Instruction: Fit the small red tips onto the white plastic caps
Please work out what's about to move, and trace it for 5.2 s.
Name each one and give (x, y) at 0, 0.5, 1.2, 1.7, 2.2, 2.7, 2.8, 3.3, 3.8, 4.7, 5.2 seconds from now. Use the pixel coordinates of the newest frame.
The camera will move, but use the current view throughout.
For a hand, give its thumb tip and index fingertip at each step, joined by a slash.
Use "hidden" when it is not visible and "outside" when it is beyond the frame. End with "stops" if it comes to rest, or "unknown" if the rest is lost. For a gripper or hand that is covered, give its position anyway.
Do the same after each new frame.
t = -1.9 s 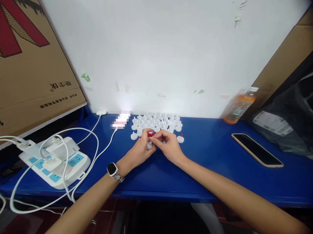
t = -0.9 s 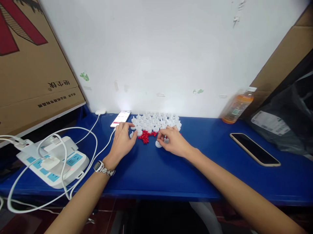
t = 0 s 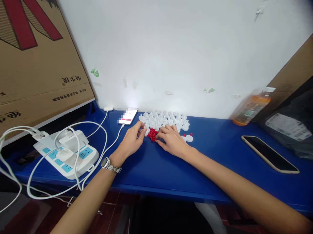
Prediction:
white plastic cap: (146, 132) (148, 136) (155, 140) (160, 137) (166, 141) (173, 142) (174, 143) (182, 144) stops
white plastic cap: hidden hidden hidden hidden (147, 130) (144, 129) (145, 131) (146, 135) (153, 139) (163, 140) (169, 135)
small red tip: hidden hidden (158, 132) (161, 132) (167, 135) hidden hidden hidden (170, 145) stops
small red tip: hidden hidden hidden hidden hidden hidden hidden hidden (159, 134) (165, 135) (166, 133)
left hand: (148, 128)/(147, 130) (155, 135)/(152, 138) (159, 144)/(159, 131) (162, 142)/(159, 127) (148, 128)/(147, 127) (145, 126)/(145, 127) (146, 127)/(147, 129) (154, 135)/(149, 139) (158, 143)/(158, 138) (161, 140)/(157, 126) (158, 134)/(157, 135)
right hand: (157, 140)/(158, 140) (159, 139)/(160, 140) (158, 133)/(160, 136) (161, 133)/(165, 135) (166, 137)/(165, 136) (154, 142)/(155, 142) (155, 141)/(156, 142) (158, 143)/(160, 141) (160, 134)/(159, 135) (165, 136)/(167, 138) (173, 139)/(172, 139)

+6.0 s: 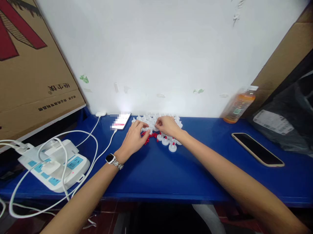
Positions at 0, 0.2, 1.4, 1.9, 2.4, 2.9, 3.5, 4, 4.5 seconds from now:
white plastic cap: (146, 129) (149, 131) (148, 138) (147, 139) (149, 139) (151, 140) (158, 135) (158, 134) (160, 130)
left hand: (149, 130)/(149, 128) (153, 135)/(153, 127) (151, 139)/(151, 141) (152, 141)/(151, 141) (153, 141)/(154, 134) (156, 143)/(158, 130) (153, 140)/(154, 141) stops
right hand: (157, 125)/(157, 127) (152, 128)/(152, 130) (160, 141)/(160, 139) (161, 140)/(162, 140) (154, 134)/(155, 134) (152, 135)/(155, 137) (159, 142)/(160, 140) (158, 143)/(160, 137) (157, 132)/(159, 128)

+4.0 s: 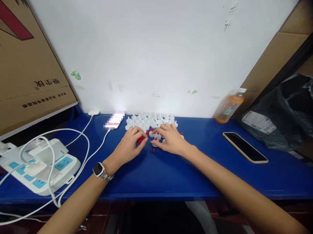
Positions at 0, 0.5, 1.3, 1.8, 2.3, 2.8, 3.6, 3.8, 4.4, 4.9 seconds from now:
white plastic cap: (152, 134) (155, 129) (156, 130) (163, 134) hidden hidden hidden hidden hidden hidden
white plastic cap: hidden hidden (144, 135) (144, 136) (147, 140) (150, 141) (155, 139) stops
small red tip: (154, 150) (154, 150) (154, 150) (155, 150) (154, 134) (153, 135) (154, 134) hidden hidden hidden
left hand: (147, 139)/(147, 141) (147, 138)/(147, 141) (147, 139)/(148, 140) (148, 140)/(149, 139) (152, 143)/(153, 141) (154, 146)/(156, 133) (150, 140)/(149, 129) (143, 135)/(145, 133) (145, 136)/(145, 128) (143, 137)/(142, 136)
right hand: (153, 142)/(154, 136) (152, 132)/(154, 128) (156, 128)/(158, 131) (154, 152)/(155, 150) (152, 135)/(155, 134) (152, 134)/(157, 138) (152, 135)/(156, 138) (150, 130)/(153, 131) (145, 126)/(146, 130) (148, 135)/(149, 136)

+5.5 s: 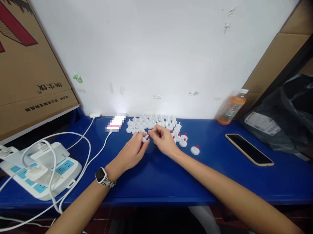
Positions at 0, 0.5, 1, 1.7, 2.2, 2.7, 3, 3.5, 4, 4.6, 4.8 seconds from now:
white plastic cap: (145, 138) (146, 136) (147, 128) stops
white plastic cap: hidden hidden (143, 134) (141, 131) (146, 137) (147, 137) (146, 136) (148, 138) (149, 136) (155, 143) (155, 143)
small red tip: (149, 133) (148, 131) hidden hidden (147, 126) stops
small red tip: hidden hidden hidden hidden hidden (152, 127) (150, 130) (152, 133) (151, 132) (155, 143) (155, 143)
left hand: (149, 141)/(149, 137) (151, 139)/(149, 134) (139, 134)/(139, 133) (145, 136)/(144, 127) (149, 141)/(148, 136) (150, 141)/(149, 136) (149, 140)/(149, 137) (149, 142)/(152, 138) (151, 140)/(153, 130) (153, 146)/(153, 142) (157, 146)/(156, 141)
right hand: (149, 131)/(152, 136) (148, 128)/(152, 133) (147, 125)/(146, 126) (144, 127)/(144, 128) (157, 135)/(160, 136) (151, 129)/(152, 127) (149, 131)/(152, 130) (152, 132)/(157, 133) (151, 134)/(158, 133) (157, 135)/(156, 134) (159, 137)/(157, 139)

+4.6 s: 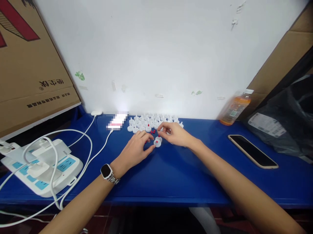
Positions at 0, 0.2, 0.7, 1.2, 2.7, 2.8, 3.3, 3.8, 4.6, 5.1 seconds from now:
white plastic cap: (159, 138) (160, 139) (143, 113) (139, 114) stops
white plastic cap: (157, 143) (157, 143) (152, 140) (151, 142) hidden (141, 112) (134, 116) stops
small red tip: (157, 142) (157, 142) (157, 142) (157, 142) hidden hidden (132, 110) stops
left hand: (155, 145)/(155, 142) (159, 145)/(158, 140) (154, 143)/(156, 140) (137, 138)/(144, 135) (143, 133)/(137, 125) (137, 131)/(136, 132) (140, 133)/(139, 138) (140, 133)/(140, 135) (145, 135)/(145, 128) (147, 138)/(149, 133)
right hand: (159, 134)/(158, 133) (161, 137)/(159, 138) (145, 108)/(143, 109) (143, 110)/(141, 111) (143, 111)/(142, 113) (140, 106)/(138, 107) (133, 112)/(132, 111) (146, 124)/(148, 124) (152, 126)/(150, 128) (154, 132)/(154, 134)

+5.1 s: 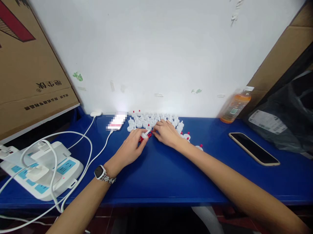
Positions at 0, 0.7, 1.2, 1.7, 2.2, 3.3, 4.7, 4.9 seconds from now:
white plastic cap: (145, 135) (147, 134) (149, 135) (149, 132) (143, 128) hidden hidden hidden
white plastic cap: hidden hidden hidden hidden (132, 132) (134, 125) (146, 135) (146, 137)
left hand: (148, 139)/(149, 133) (150, 139)/(151, 131) (152, 139)/(153, 130) (151, 137)/(150, 120) (136, 132)/(137, 132) (138, 131)/(134, 122) (150, 139)/(149, 128) (150, 140)/(150, 130)
right hand: (154, 132)/(154, 134) (150, 127)/(151, 128) (151, 126)/(157, 131) (150, 129)/(154, 133) (142, 124)/(143, 125) (136, 120)/(137, 122) (148, 125)/(152, 129) (146, 127)/(152, 132)

